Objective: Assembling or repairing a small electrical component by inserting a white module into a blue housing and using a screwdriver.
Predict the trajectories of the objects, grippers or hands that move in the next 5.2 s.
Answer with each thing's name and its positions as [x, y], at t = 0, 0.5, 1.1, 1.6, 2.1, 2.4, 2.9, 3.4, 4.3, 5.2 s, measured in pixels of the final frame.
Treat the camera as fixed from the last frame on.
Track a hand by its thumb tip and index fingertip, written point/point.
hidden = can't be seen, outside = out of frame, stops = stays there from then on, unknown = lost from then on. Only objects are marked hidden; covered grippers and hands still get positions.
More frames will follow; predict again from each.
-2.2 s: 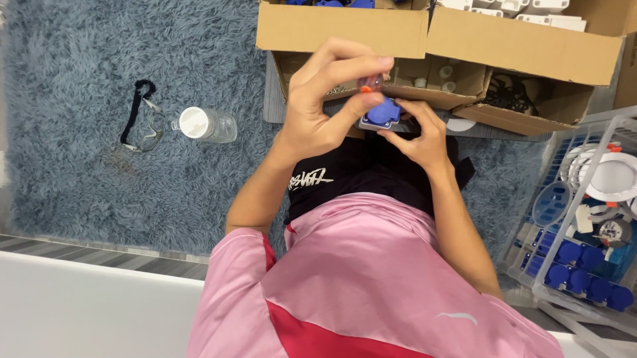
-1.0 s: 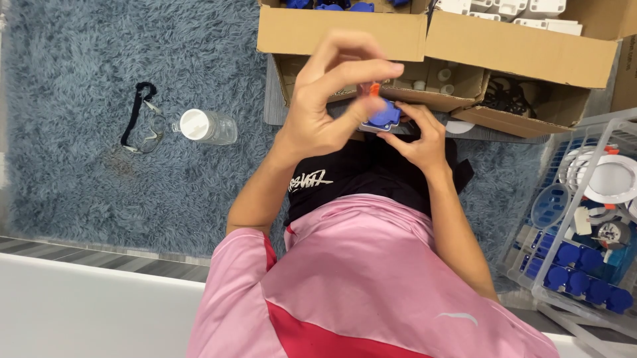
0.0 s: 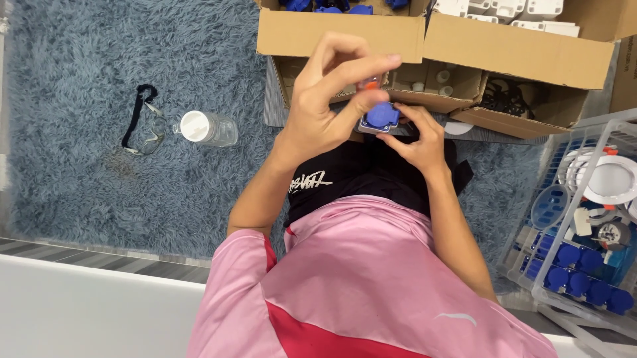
orange-handled screwdriver: [370, 84] [371, 88] [370, 92] [367, 92] [367, 79] [373, 83] [372, 75] [370, 60] [375, 77] [374, 84]
blue and white socket assembly: [381, 117] [380, 117] [380, 118] [381, 117] [383, 111] [386, 107] [387, 101] [388, 101] [384, 106] [383, 113]
left hand: [389, 97]/[394, 67] [372, 90]/[391, 66] [381, 103]/[394, 70] [388, 106]/[390, 77] [378, 83]/[389, 56] [372, 77]/[394, 49] [380, 76]/[389, 46] [370, 59]/[387, 13] [387, 89]/[399, 51] [387, 102]/[389, 57]
right hand: [380, 135]/[396, 105] [380, 136]/[396, 105] [380, 137]/[396, 105] [380, 136]/[396, 105] [382, 128]/[400, 99] [386, 126]/[404, 95] [388, 122]/[406, 91] [387, 120]/[405, 87] [383, 126]/[400, 95] [384, 133]/[399, 104]

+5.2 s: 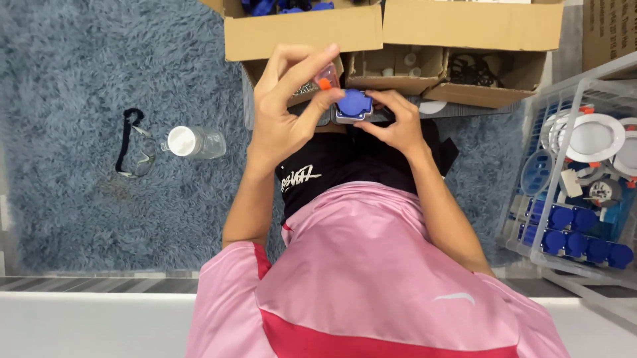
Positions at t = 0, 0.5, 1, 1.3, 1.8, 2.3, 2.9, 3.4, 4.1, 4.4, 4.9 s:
orange-handled screwdriver: [326, 80] [335, 83] [318, 84] [313, 85] [228, 64] [240, 69] [219, 68] [241, 117] [360, 149] [375, 150] [332, 166]
blue and white socket assembly: [353, 105] [354, 105] [351, 106] [351, 106] [350, 105] [350, 104] [356, 108] [346, 105] [333, 98] stops
small metal screw: hidden hidden hidden hidden hidden hidden hidden [311, 45] [432, 135] [445, 136] [409, 143]
left hand: [344, 96]/[335, 51] [331, 87]/[343, 57] [322, 95]/[331, 49] [319, 95]/[328, 55] [236, 68]/[199, 36] [249, 77]/[230, 50] [233, 89]/[202, 73] [260, 145]/[197, 139] [363, 179]/[327, 141] [374, 183]/[344, 144] [342, 192]/[294, 163]
right hand: [358, 124]/[367, 94] [358, 124]/[369, 94] [357, 125]/[366, 93] [356, 124]/[365, 92] [356, 123]/[365, 92] [355, 121]/[367, 90] [358, 125]/[373, 98] [350, 125]/[362, 96] [419, 149]/[430, 143] [430, 150]/[443, 147] [408, 152]/[421, 150]

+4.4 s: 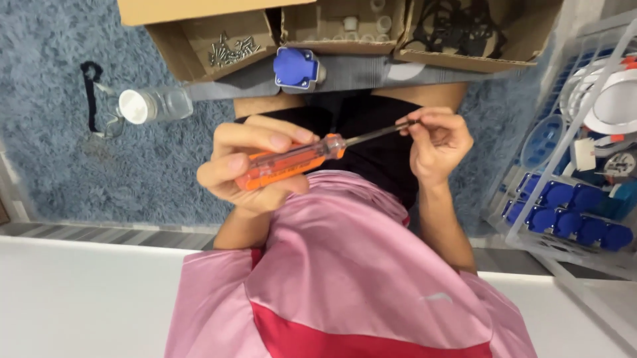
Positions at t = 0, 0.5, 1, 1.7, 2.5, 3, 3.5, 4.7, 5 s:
orange-handled screwdriver: [297, 160] [252, 175] [196, 176] [222, 140] [180, 153] [145, 163] [144, 91] [219, 54] [204, 44]
blue and white socket assembly: [297, 69] [297, 69] [297, 69] [297, 69] [297, 69] [300, 62] [310, 68] stops
small metal screw: [413, 122] [372, 127] [335, 134] [363, 94] [292, 90] [260, 106] [238, 67] hidden hidden
left hand: [305, 192]/[241, 165] [275, 198]/[191, 184] [228, 201]/[126, 186] [250, 162]/[253, 125] [216, 171]/[136, 147] [175, 175]/[54, 161] [187, 96]/[47, 66] [264, 69]/[215, 14] [204, 51]/outside
right hand: [412, 125]/[428, 123] [389, 126]/[404, 124] [369, 137]/[382, 131] [378, 113]/[382, 107] [348, 104]/[346, 84] [290, 81]/[292, 57] [305, 81]/[309, 70] [312, 92]/[315, 79] [311, 93]/[315, 78]

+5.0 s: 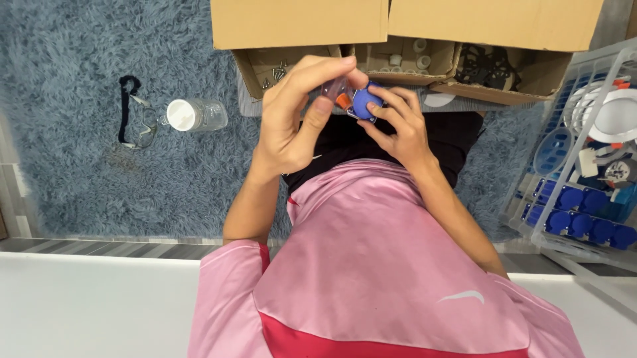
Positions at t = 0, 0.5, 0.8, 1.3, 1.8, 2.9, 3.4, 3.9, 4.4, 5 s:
orange-handled screwdriver: [338, 94] [343, 100] [337, 101] [339, 101] [341, 104] [347, 108] [348, 107] [346, 108] [345, 111] [339, 109]
left hand: [336, 99]/[351, 62] [340, 101]/[359, 76] [359, 114]/[356, 80] [350, 109]/[354, 74] [344, 105]/[356, 77] [365, 127]/[364, 85] [366, 119]/[366, 87] [356, 110]/[364, 82] [349, 112]/[365, 84] [367, 128]/[367, 76]

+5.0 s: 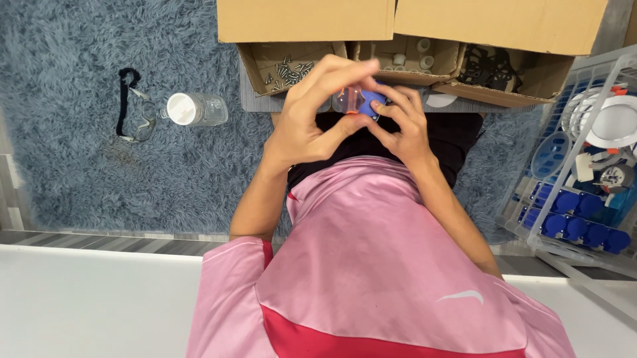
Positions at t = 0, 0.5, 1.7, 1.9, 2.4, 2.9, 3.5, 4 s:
orange-handled screwdriver: [347, 100] [341, 94] [341, 160] [337, 156] [341, 141] stops
blue and white socket assembly: [370, 103] [366, 105] [372, 100] [376, 99] [373, 128] [378, 123] [376, 122] [383, 124]
left hand: [373, 122]/[375, 69] [357, 115]/[365, 53] [350, 170]/[356, 158] [343, 166]/[346, 152] [346, 134]/[361, 113] [371, 144]/[363, 100] [374, 148]/[369, 97] [374, 144]/[367, 90]
right hand: [365, 120]/[374, 109] [365, 122]/[375, 110] [367, 115]/[382, 92] [368, 114]/[390, 84] [368, 147]/[392, 104] [373, 155]/[396, 94] [372, 154]/[392, 95] [382, 147]/[394, 106]

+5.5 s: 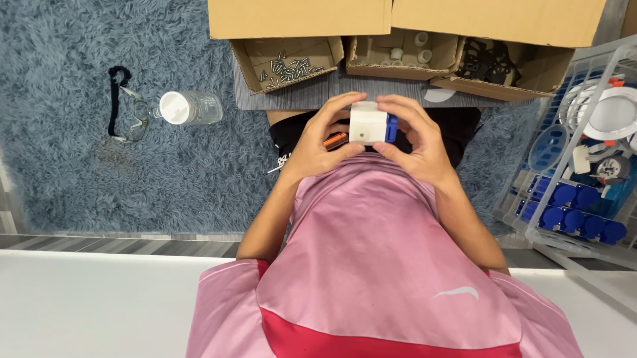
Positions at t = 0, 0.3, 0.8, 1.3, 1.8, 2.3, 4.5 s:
blue and white socket assembly: [372, 124] [373, 122] [376, 126] [390, 126] outside [632, 158] hidden
left hand: [366, 148]/[361, 96] [367, 149]/[361, 98] [366, 145]/[365, 99] [387, 154]/[383, 114] [364, 132]/[364, 113] [359, 128]/[361, 111] unknown
right hand: [372, 143]/[379, 103] [370, 149]/[377, 111] [372, 149]/[386, 102] [391, 144]/[397, 101] [607, 133]/outside [620, 165]/outside [478, 62]/[478, 67]

